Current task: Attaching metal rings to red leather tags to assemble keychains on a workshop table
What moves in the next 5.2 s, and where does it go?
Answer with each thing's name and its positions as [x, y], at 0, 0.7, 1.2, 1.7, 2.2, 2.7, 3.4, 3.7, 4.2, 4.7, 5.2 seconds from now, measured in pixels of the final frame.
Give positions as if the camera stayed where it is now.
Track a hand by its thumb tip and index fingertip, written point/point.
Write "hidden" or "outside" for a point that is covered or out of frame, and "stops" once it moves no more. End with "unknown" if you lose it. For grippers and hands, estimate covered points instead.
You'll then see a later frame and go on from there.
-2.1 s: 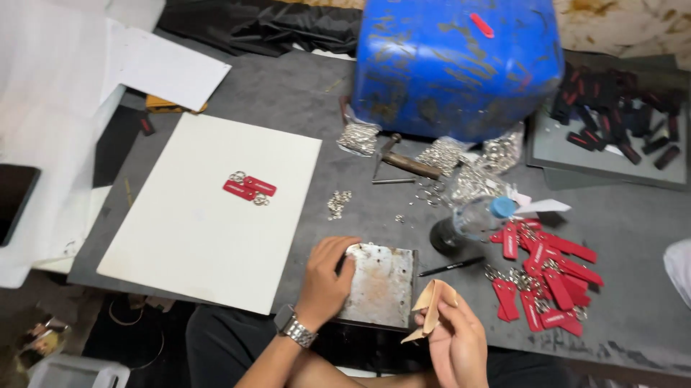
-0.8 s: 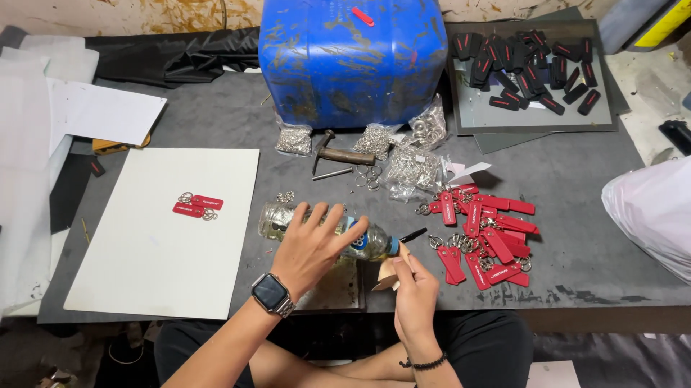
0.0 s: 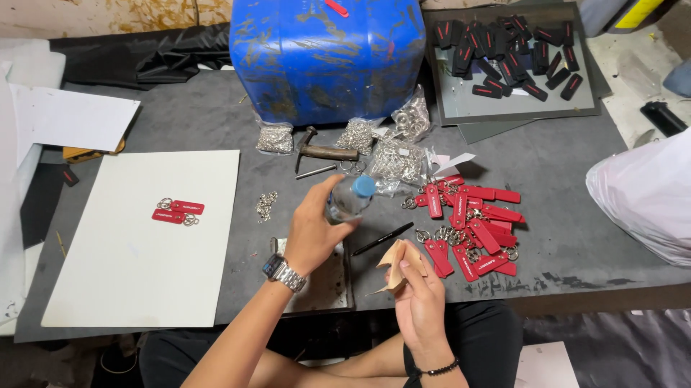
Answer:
clear plastic bottle with blue cap: [348, 202] [375, 185] stops
folded tan cloth: [397, 265] [419, 288] [437, 293] [409, 294] [379, 296] [347, 291] [328, 311] [333, 311] [339, 311] [350, 312] [341, 313]
red leather keychain with metal ring: [441, 258] [441, 258] [430, 261] [381, 288] [347, 299] [338, 314] [339, 303] [338, 303] [341, 305] [337, 298] [327, 290]
left hand: [354, 222]/[341, 176] [375, 234]/[357, 213] [421, 258]/[419, 249] [373, 303]/[378, 279] [335, 326]/[340, 298] [323, 337]/[338, 303] [322, 338]/[333, 297] [325, 337]/[332, 291] [327, 342]/[333, 293] [328, 332]/[330, 291] [324, 321]/[329, 304]
right hand: [405, 265]/[402, 243] [427, 289]/[424, 272] [448, 294]/[444, 280] [415, 297]/[410, 281] [371, 295]/[369, 279] [347, 310]/[336, 291] [328, 337]/[316, 315] [332, 335]/[322, 319] [342, 333]/[327, 320] [354, 316]/[343, 299] [346, 319]/[334, 299]

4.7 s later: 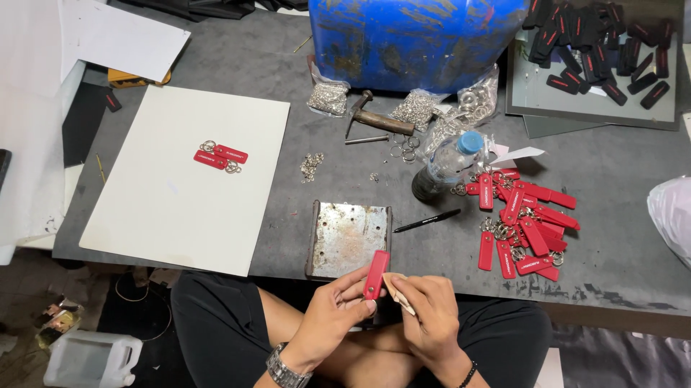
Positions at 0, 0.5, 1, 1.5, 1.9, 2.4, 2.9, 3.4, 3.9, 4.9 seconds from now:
folded tan cloth: [397, 293] [387, 292] [376, 284] [387, 282] [377, 287] [372, 288] [389, 268] [373, 278] [373, 277] [372, 283]
red leather keychain with metal ring: [376, 276] [365, 266] [370, 268] [372, 272] [370, 269] [371, 268] [372, 278] [358, 298] [359, 305] [370, 273]
left hand: [371, 309]/[374, 267] [366, 297]/[370, 280] [362, 301]/[369, 284] [360, 301]/[372, 289] [359, 300]/[368, 285] [361, 298]/[369, 284] [361, 309]/[371, 275] [348, 325]/[370, 273] [351, 324]/[375, 278] [362, 308]/[370, 284]
right hand: [399, 298]/[393, 279] [390, 299]/[383, 277] [375, 301]/[368, 281] [389, 285]/[382, 263] [378, 295]/[371, 273] [372, 305]/[363, 286] [391, 279]/[383, 260] [379, 296]/[367, 277] [372, 296]/[365, 276] [368, 304]/[360, 287]

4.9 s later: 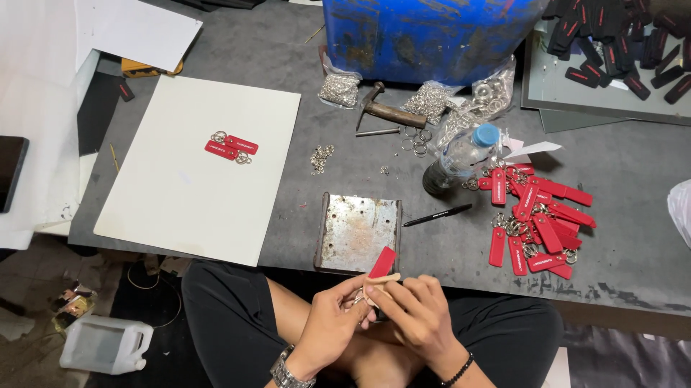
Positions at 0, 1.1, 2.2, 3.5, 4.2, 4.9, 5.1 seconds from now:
folded tan cloth: [381, 280] [404, 286] [389, 258] [391, 254] [375, 268] [364, 280] [373, 270]
red leather keychain with metal ring: [379, 269] [386, 286] [371, 286] [369, 281] [373, 275] [374, 266] [371, 266]
left hand: [370, 305]/[378, 281] [377, 304]/[378, 291] [363, 295]/[377, 268] [353, 289]/[373, 268] [363, 302]/[378, 268] [362, 293]/[372, 259] [358, 298]/[372, 259]
right hand: [376, 302]/[369, 284] [416, 273]/[401, 257] [385, 295]/[375, 269] [389, 288]/[380, 262] [379, 300]/[364, 278] [371, 311]/[361, 285] [383, 292]/[372, 270]

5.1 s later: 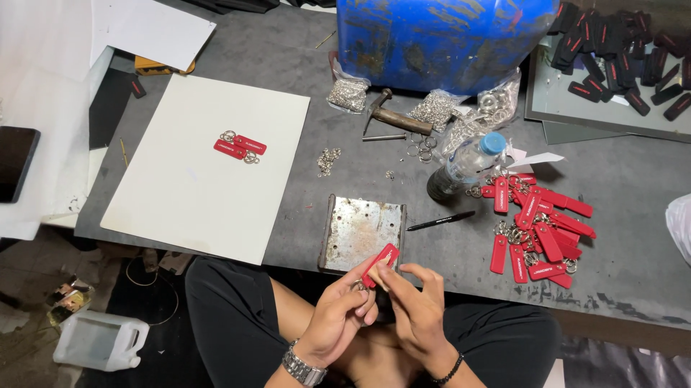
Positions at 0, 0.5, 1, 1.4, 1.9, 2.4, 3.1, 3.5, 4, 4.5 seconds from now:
folded tan cloth: [381, 269] [388, 262] [378, 272] [414, 258] [399, 281] [387, 315] [351, 318] [356, 282] [390, 301] [380, 279]
red leather keychain with metal ring: [379, 266] [376, 269] [385, 268] [379, 276] [379, 295] [360, 291] [346, 305] [352, 311] [354, 290] [360, 287]
left hand: [365, 297]/[380, 259] [361, 301]/[380, 260] [364, 309]/[384, 265] [357, 306]/[382, 264] [368, 299]/[370, 285] [347, 275]/[366, 286] [345, 276]/[358, 301] [356, 278]/[356, 309] [348, 274]/[359, 282] [365, 288]/[358, 294]
right hand: [390, 292]/[380, 269] [393, 291]/[382, 268] [370, 307]/[366, 282] [423, 271]/[413, 251] [404, 288]/[398, 274] [387, 310]/[387, 293] [360, 323]/[349, 307] [369, 301]/[360, 285] [410, 294]/[393, 282] [387, 297]/[382, 274]

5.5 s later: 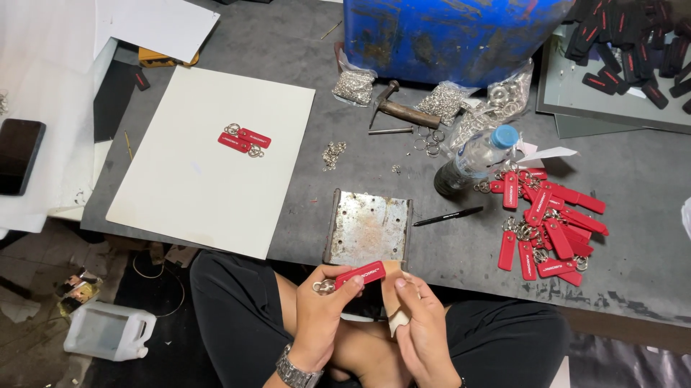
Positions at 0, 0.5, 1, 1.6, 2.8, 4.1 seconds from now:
folded tan cloth: [394, 294] [393, 307] [397, 291] [400, 275] [405, 295] [370, 282]
red leather keychain with metal ring: [360, 276] [372, 280] [375, 282] [378, 284] [380, 286] [387, 275]
left hand: [357, 285]/[354, 273] [364, 281]/[363, 274] [369, 288]/[362, 274] [372, 284]/[379, 285] [364, 283]/[372, 273] [359, 279]/[377, 278]
right hand: [403, 286]/[398, 274] [399, 288]/[385, 273] [404, 287]/[403, 269] [401, 283]/[397, 265] [400, 281]/[394, 261] [369, 297]/[367, 276]

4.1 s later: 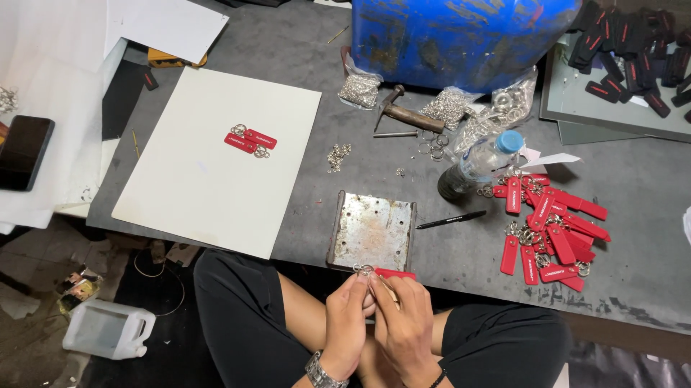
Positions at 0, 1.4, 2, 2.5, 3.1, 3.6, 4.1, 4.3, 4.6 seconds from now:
folded tan cloth: [375, 282] [381, 283] [383, 272] [382, 276] [389, 281] [379, 270] [384, 276] [395, 266] [423, 267]
red leather keychain with metal ring: [392, 276] [369, 305] [373, 292] [361, 288] [375, 292] [373, 283] [375, 282] [375, 290] [363, 289]
left hand: [364, 280]/[382, 279] [371, 290]/[377, 274] [373, 289]/[382, 299] [364, 281]/[377, 263] [374, 292]/[386, 271] [375, 284]/[386, 264] [374, 287]/[387, 265] [375, 290]/[387, 266] [379, 290]/[382, 262]
right hand: [374, 297]/[373, 277] [382, 302]/[376, 271] [389, 289]/[383, 263] [385, 296]/[381, 272] [385, 295]/[379, 269] [390, 289]/[380, 264] [365, 312]/[374, 274] [403, 281]/[395, 256] [425, 281]/[419, 256]

